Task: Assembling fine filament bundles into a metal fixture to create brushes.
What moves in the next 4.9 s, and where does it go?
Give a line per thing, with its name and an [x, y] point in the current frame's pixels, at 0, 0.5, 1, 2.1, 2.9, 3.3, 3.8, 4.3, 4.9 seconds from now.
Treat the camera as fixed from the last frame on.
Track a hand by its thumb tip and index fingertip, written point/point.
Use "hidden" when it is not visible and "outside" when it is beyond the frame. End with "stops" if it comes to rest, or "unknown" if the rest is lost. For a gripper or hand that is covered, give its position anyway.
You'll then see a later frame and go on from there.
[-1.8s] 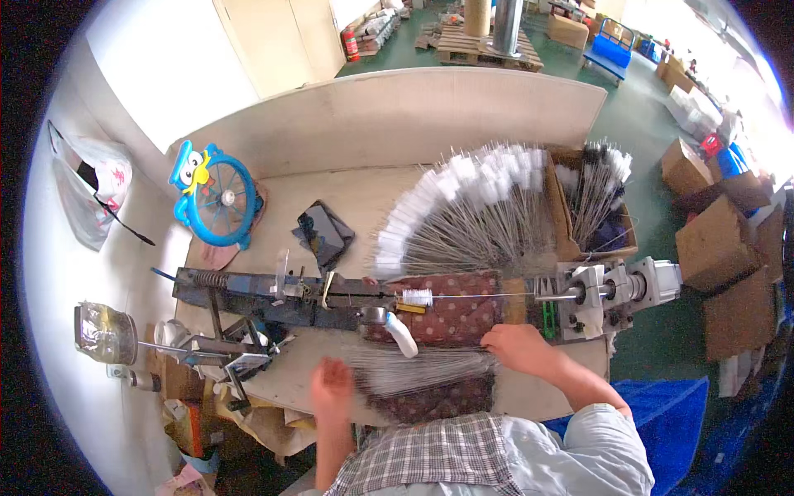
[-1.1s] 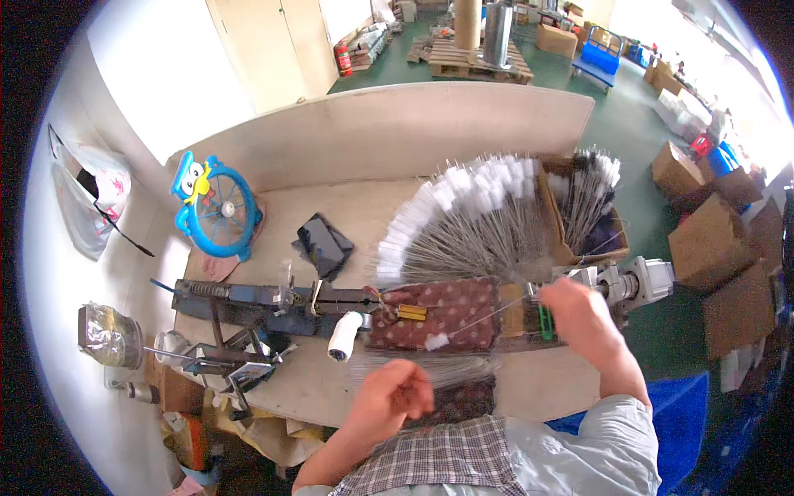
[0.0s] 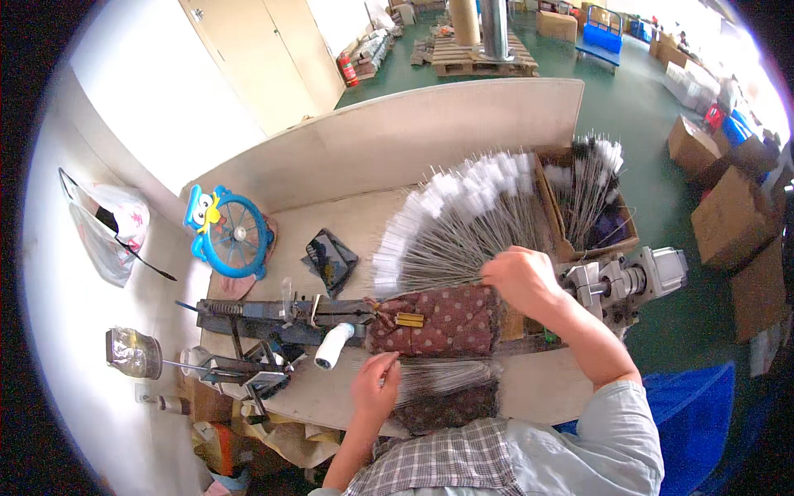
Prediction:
white lever handle: [333, 346] [333, 346] [354, 348] [368, 346] stops
yellow comb tool: [409, 320] [409, 320] hidden [420, 331] [431, 308] [443, 316] [392, 304] [411, 310] hidden
white-bristled wire brush: [459, 285] [422, 313] [467, 306] [437, 308] [437, 308] [437, 308] hidden hidden hidden
white filament bundle: hidden hidden hidden hidden hidden [424, 307] [386, 313] [391, 315] [383, 314]
left hand: [398, 366]/[395, 355] [417, 361]/[416, 352] [340, 330]/[375, 332] [331, 358]/[335, 357] [386, 350]/[394, 349] [423, 318]/[429, 318] [384, 319]/[395, 320] [368, 319]/[398, 314] [385, 321]/[389, 317]
right hand: [492, 284]/[491, 278] [430, 321]/[434, 312] [385, 316]/[389, 313] [431, 337]/[423, 329] [441, 311]/[439, 299] [455, 320]/[452, 306] [402, 306]/[403, 297] [401, 320]/[402, 307] [401, 327]/[394, 312]

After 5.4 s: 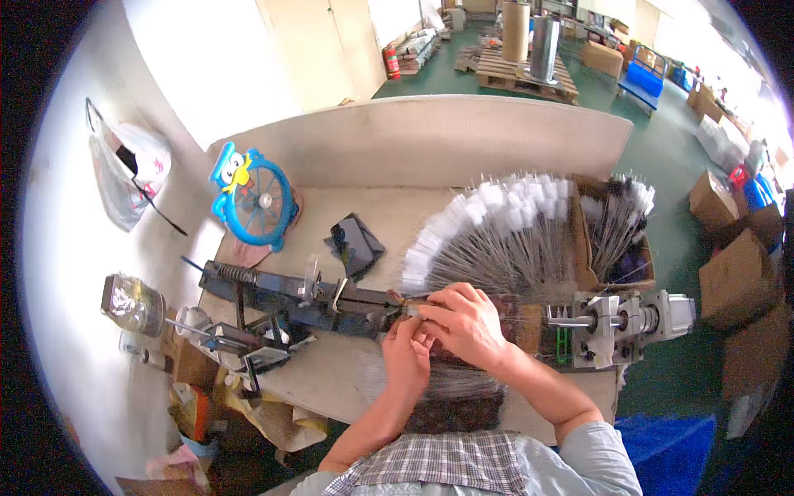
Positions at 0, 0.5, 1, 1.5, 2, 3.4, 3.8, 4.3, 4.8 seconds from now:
white lever handle: [405, 339] [405, 339] [405, 339] [405, 339] [405, 339] [405, 339] [416, 348] [356, 333] [356, 333]
white-bristled wire brush: hidden hidden hidden hidden [447, 314] [470, 316] [470, 316] [481, 318] [522, 226]
left hand: [415, 317]/[416, 316] [413, 314]/[420, 313] [415, 316]/[418, 313] [417, 316]/[418, 311] [393, 316]/[417, 308] [272, 379]/[279, 374] [415, 339]/[416, 336] [392, 360]/[422, 378] [533, 321]/[532, 308]
right hand: [430, 325]/[426, 308] [430, 321]/[428, 300] [434, 322]/[430, 304] [436, 325]/[431, 309] [451, 326]/[449, 312] [488, 360]/[488, 360] [497, 370]/[491, 361] [571, 321]/[567, 314] [550, 304]/[548, 289]

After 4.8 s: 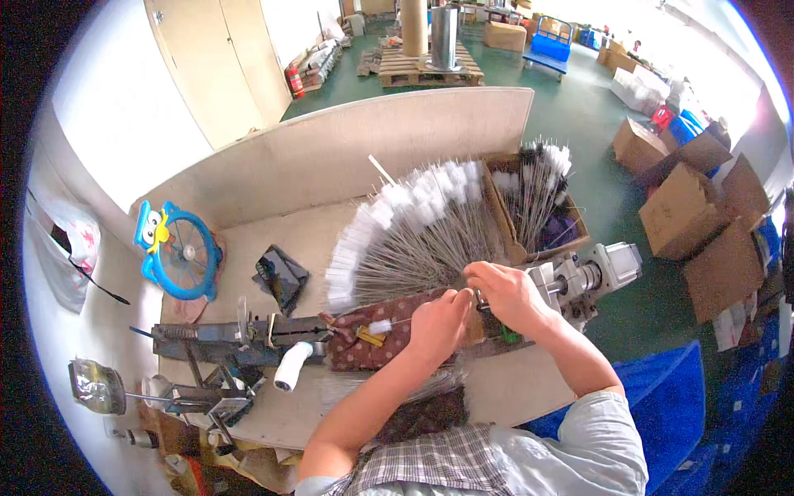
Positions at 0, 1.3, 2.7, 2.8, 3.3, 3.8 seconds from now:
white lever handle: [293, 366] [357, 364] [334, 360] stops
yellow comb tool: [371, 336] hidden [377, 358] [378, 359] [394, 320] [397, 326]
white-bristled wire brush: [407, 321] [423, 318] [389, 320] stops
white filament bundle: hidden hidden [266, 383] [268, 382] [376, 323] [358, 326]
left hand: [468, 308]/[464, 297] [355, 353]/[355, 371] [259, 391]/[266, 391] [262, 391]/[266, 391] [376, 331]/[384, 330] [361, 333]/[367, 333]
right hand: [479, 289]/[472, 275] [345, 330]/[348, 326] [398, 356]/[383, 346] [401, 357]/[384, 344] [409, 320]/[407, 309] [412, 324]/[407, 311]

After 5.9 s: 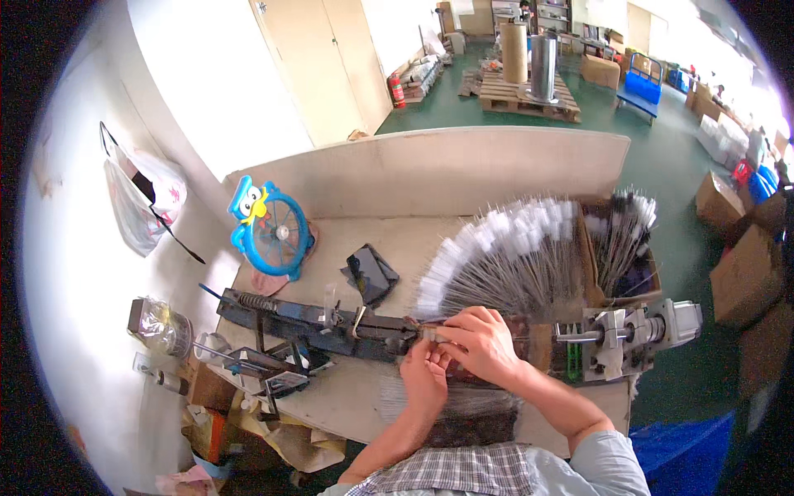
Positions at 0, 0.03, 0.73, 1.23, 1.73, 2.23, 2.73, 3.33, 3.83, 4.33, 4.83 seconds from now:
white-bristled wire brush: hidden hidden hidden hidden hidden [458, 338] [478, 336] [478, 336] [478, 336] [487, 337] [492, 285]
white-bristled wire brush: hidden hidden hidden hidden hidden hidden hidden hidden hidden [517, 363] [524, 328]
left hand: [425, 339]/[430, 342] [425, 338]/[430, 341] [427, 340]/[429, 340] [435, 339]/[433, 339] [435, 340]/[433, 336] [406, 340]/[430, 332] [415, 359]/[422, 346] [238, 402]/[253, 401] [428, 376]/[430, 369] [389, 376]/[417, 387] [506, 338]/[509, 328]
right hand: [447, 347]/[442, 333] [447, 347]/[443, 333] [444, 345]/[441, 331] [451, 346]/[449, 332] [453, 346]/[449, 332] [467, 348]/[466, 338] [481, 378]/[476, 373] [510, 383]/[507, 380] [513, 387]/[508, 380] [558, 361]/[554, 352] [563, 318]/[554, 309]

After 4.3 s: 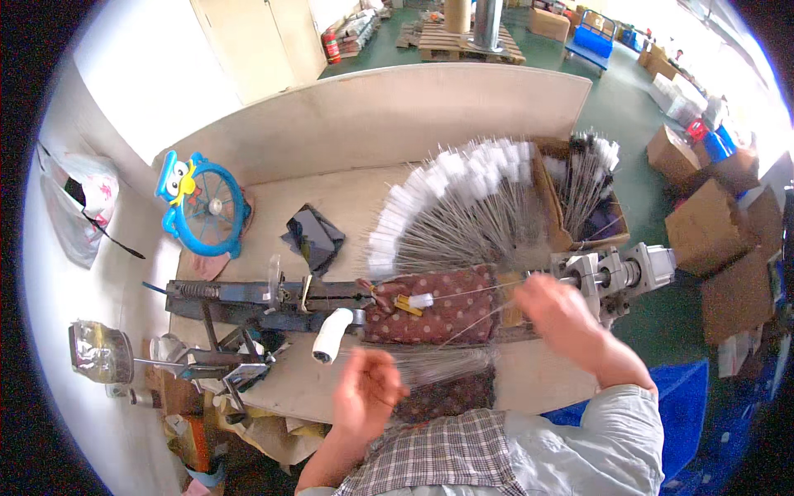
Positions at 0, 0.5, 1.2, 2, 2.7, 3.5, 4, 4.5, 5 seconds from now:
white lever handle: [331, 335] [331, 335] [331, 335] [404, 341] [382, 332] [382, 332] [382, 332] [382, 332] hidden
yellow comb tool: [407, 305] [407, 305] hidden hidden [414, 303] [424, 328] [449, 293] [462, 301] [406, 289]
white-bristled wire brush: [457, 295] [456, 236] hidden hidden hidden hidden hidden hidden hidden
white-bristled wire brush: [486, 317] [488, 279] [463, 294] [453, 292] [453, 292] [453, 292] [453, 292] [453, 292] hidden
white filament bundle: hidden hidden hidden hidden hidden [286, 348] [423, 294] [439, 291] [394, 295]
left hand: [353, 352]/[386, 361] [473, 292]/[474, 281] [377, 348]/[379, 346] [390, 320]/[391, 315] [296, 351]/[305, 351] [277, 360]/[282, 360] [423, 303]/[430, 304] [438, 302]/[444, 297] [390, 302]/[400, 305]
right hand: [534, 313]/[529, 304] [535, 267]/[525, 258] [386, 308]/[396, 302] [399, 325]/[391, 317] [433, 324]/[427, 316] [431, 331]/[430, 320] [465, 294]/[459, 283] [479, 300]/[471, 287] [407, 293]/[407, 285]

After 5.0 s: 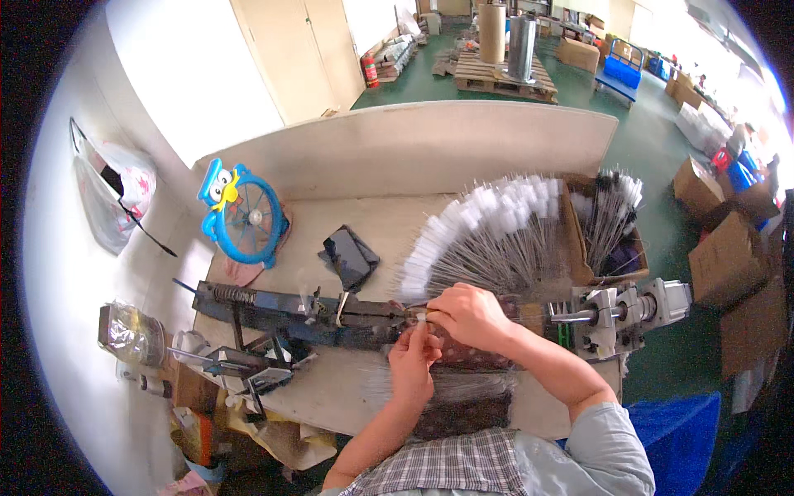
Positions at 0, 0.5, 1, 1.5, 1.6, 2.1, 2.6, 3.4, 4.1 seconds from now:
yellow comb tool: [432, 312] [430, 325] hidden hidden hidden hidden hidden hidden [436, 328]
left hand: [416, 324]/[425, 328] [390, 328]/[415, 321] [413, 326]/[416, 323] [417, 326]/[419, 326] [414, 326]/[420, 326] [406, 326]/[415, 325] [422, 326]/[421, 317] [384, 326]/[415, 316] [339, 367]/[348, 361]
right hand: [433, 317]/[434, 310] [424, 330]/[426, 312] [432, 331]/[425, 319] [435, 334]/[427, 319] [434, 334]/[427, 317] [429, 330]/[424, 310] [440, 331]/[434, 316] [467, 335]/[461, 327] [485, 379]/[485, 374]

